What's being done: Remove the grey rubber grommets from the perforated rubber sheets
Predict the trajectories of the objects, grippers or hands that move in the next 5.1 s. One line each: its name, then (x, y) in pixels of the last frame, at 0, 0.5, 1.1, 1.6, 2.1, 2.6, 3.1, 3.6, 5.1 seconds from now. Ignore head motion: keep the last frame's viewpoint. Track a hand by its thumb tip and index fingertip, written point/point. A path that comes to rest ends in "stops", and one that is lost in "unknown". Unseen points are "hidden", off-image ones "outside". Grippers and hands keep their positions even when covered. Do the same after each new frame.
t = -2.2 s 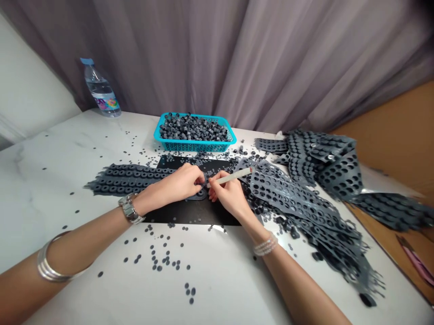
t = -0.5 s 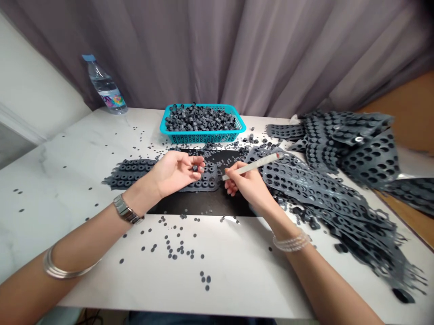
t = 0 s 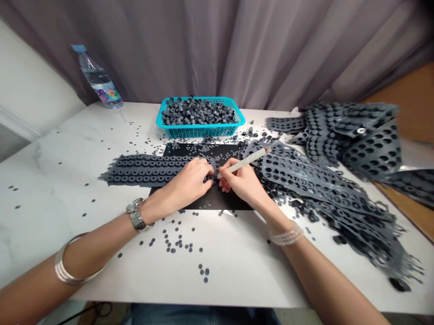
white pen-shaped tool: (244, 162) (241, 159) (260, 157) (255, 158) (238, 164) (235, 165) (242, 163) (254, 160) (254, 157)
handful of grey rubber grommets: hidden hidden (192, 172) (196, 167) (190, 167) (184, 167) (178, 167) (190, 166) (179, 163)
left hand: (211, 179)/(215, 178) (206, 163)/(205, 164) (204, 159)/(203, 163) (193, 158)/(196, 159) (202, 171)/(208, 174) (205, 177)/(207, 180) (196, 154)/(194, 154) (197, 157)/(198, 156) (189, 151)/(188, 152)
right hand: (220, 168)/(224, 175) (220, 170)/(222, 176) (231, 156)/(235, 165) (226, 160)/(231, 168) (215, 169)/(219, 178) (214, 171)/(217, 179) (218, 165)/(220, 174) (223, 160)/(227, 169) (224, 157)/(227, 165)

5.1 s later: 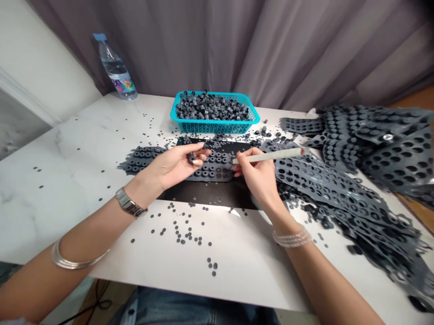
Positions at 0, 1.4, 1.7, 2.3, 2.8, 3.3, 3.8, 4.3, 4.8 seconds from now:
white pen-shaped tool: (269, 156) (248, 161) (243, 160) (266, 159) (266, 160) (263, 159) (252, 160) (243, 157) (251, 158)
handful of grey rubber grommets: (192, 157) hidden hidden (192, 165) (195, 164) (196, 167) hidden hidden hidden
left hand: (202, 146)/(202, 147) (211, 174)/(215, 170) (212, 175)/(215, 179) (208, 154)/(205, 155) (204, 152)/(213, 152) (207, 154)/(211, 155) (211, 157)/(212, 161) (215, 169)/(216, 172) (214, 169)/(216, 168)
right hand: (237, 154)/(239, 163) (223, 165)/(225, 173) (222, 167)/(224, 175) (234, 157)/(236, 167) (233, 157)/(237, 166) (231, 157)/(236, 166) (226, 161)/(228, 170) (223, 163)/(225, 171) (226, 160)/(227, 168)

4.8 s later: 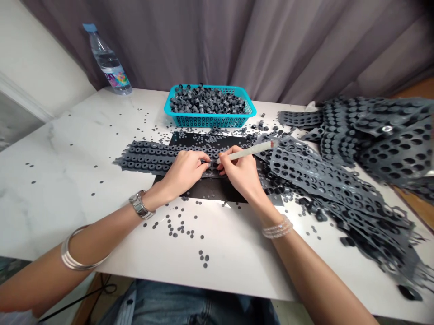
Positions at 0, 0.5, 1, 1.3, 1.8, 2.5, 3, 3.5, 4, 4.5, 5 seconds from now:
white pen-shaped tool: (246, 152) (241, 151) (248, 150) (270, 150) (268, 151) (267, 152) (263, 154) stops
left hand: (209, 163)/(211, 163) (208, 165)/(212, 166) (191, 140)/(185, 142) (194, 146)/(194, 144) (194, 140)/(195, 143) (189, 145)/(195, 140) unknown
right hand: (220, 153)/(222, 162) (217, 156)/(219, 164) (222, 150)/(225, 159) (238, 142)/(241, 153) (235, 144)/(238, 156) (234, 145)/(237, 157) (234, 145)/(237, 159) (234, 144)/(237, 158) (235, 144)/(237, 158) (234, 144)/(236, 159) (231, 145)/(235, 160)

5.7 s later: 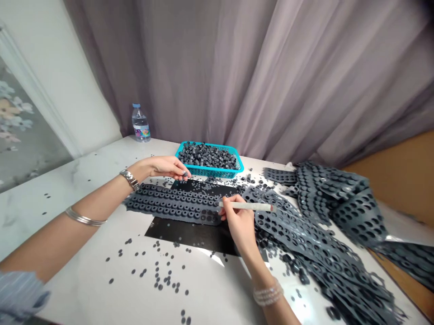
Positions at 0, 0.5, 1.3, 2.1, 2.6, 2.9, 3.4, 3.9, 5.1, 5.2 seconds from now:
white pen-shaped tool: (247, 206) (247, 207) (228, 207) (229, 207) (241, 206) (238, 196) (228, 200) (226, 199) (243, 201) (234, 201)
left hand: (186, 176)/(190, 177) (200, 149)/(202, 137) (198, 215)/(203, 219) (189, 193)/(189, 194) (192, 195)/(190, 195) (184, 195)/(187, 194) (200, 208)/(203, 204) (195, 192)/(196, 194) (198, 193)/(205, 194) (196, 200)/(201, 201)
right hand: (224, 196)/(227, 208) (225, 196)/(227, 209) (208, 205)/(211, 216) (208, 206)/(211, 216) (220, 202)/(223, 212) (216, 196)/(219, 205) (209, 201)/(210, 210) (208, 202)/(209, 210) (222, 192)/(222, 202) (213, 196)/(214, 206)

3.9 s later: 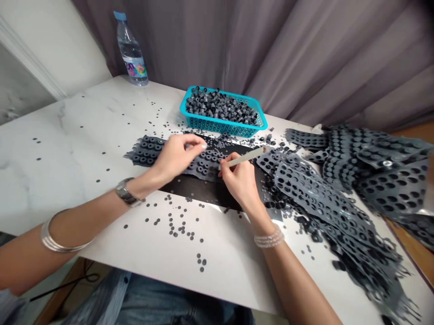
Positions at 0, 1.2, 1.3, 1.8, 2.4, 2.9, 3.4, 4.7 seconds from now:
white pen-shaped tool: (244, 158) (268, 161) (254, 161) (241, 158) (251, 158) (269, 160) (285, 165) (247, 163)
left hand: (207, 148)/(208, 150) (211, 150)/(218, 152) (208, 157)/(213, 158) (206, 167)/(209, 167) (204, 143)/(200, 144) (205, 145)/(205, 146) (206, 143)/(203, 146) (212, 175)/(214, 176)
right hand: (222, 161)/(223, 169) (242, 150)/(239, 161) (229, 154)/(229, 165) (216, 158)/(218, 168) (225, 154)/(225, 165) (245, 153)/(244, 163) (256, 149)/(253, 161) (222, 164)/(223, 173)

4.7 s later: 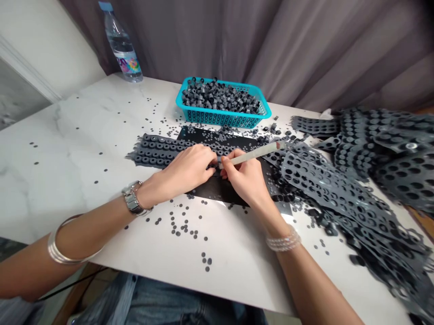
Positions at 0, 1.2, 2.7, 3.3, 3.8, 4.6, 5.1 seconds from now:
white pen-shaped tool: (250, 154) (269, 157) (270, 152) (268, 153) (249, 151) (254, 151) (271, 153)
handful of grey rubber grommets: hidden (192, 147) (183, 150) (193, 151) (188, 146) (181, 138) (188, 147)
left hand: (214, 170)/(216, 171) (197, 141)/(200, 135) (201, 138)/(200, 137) (200, 141)/(201, 140) (203, 147)/(213, 142) (195, 128)/(191, 129) (201, 134)/(198, 135)
right hand: (223, 157)/(225, 167) (240, 148)/(242, 160) (234, 147)/(237, 160) (234, 148)/(237, 160) (222, 150)/(224, 160) (225, 149)/(227, 159) (242, 145)/(243, 157)

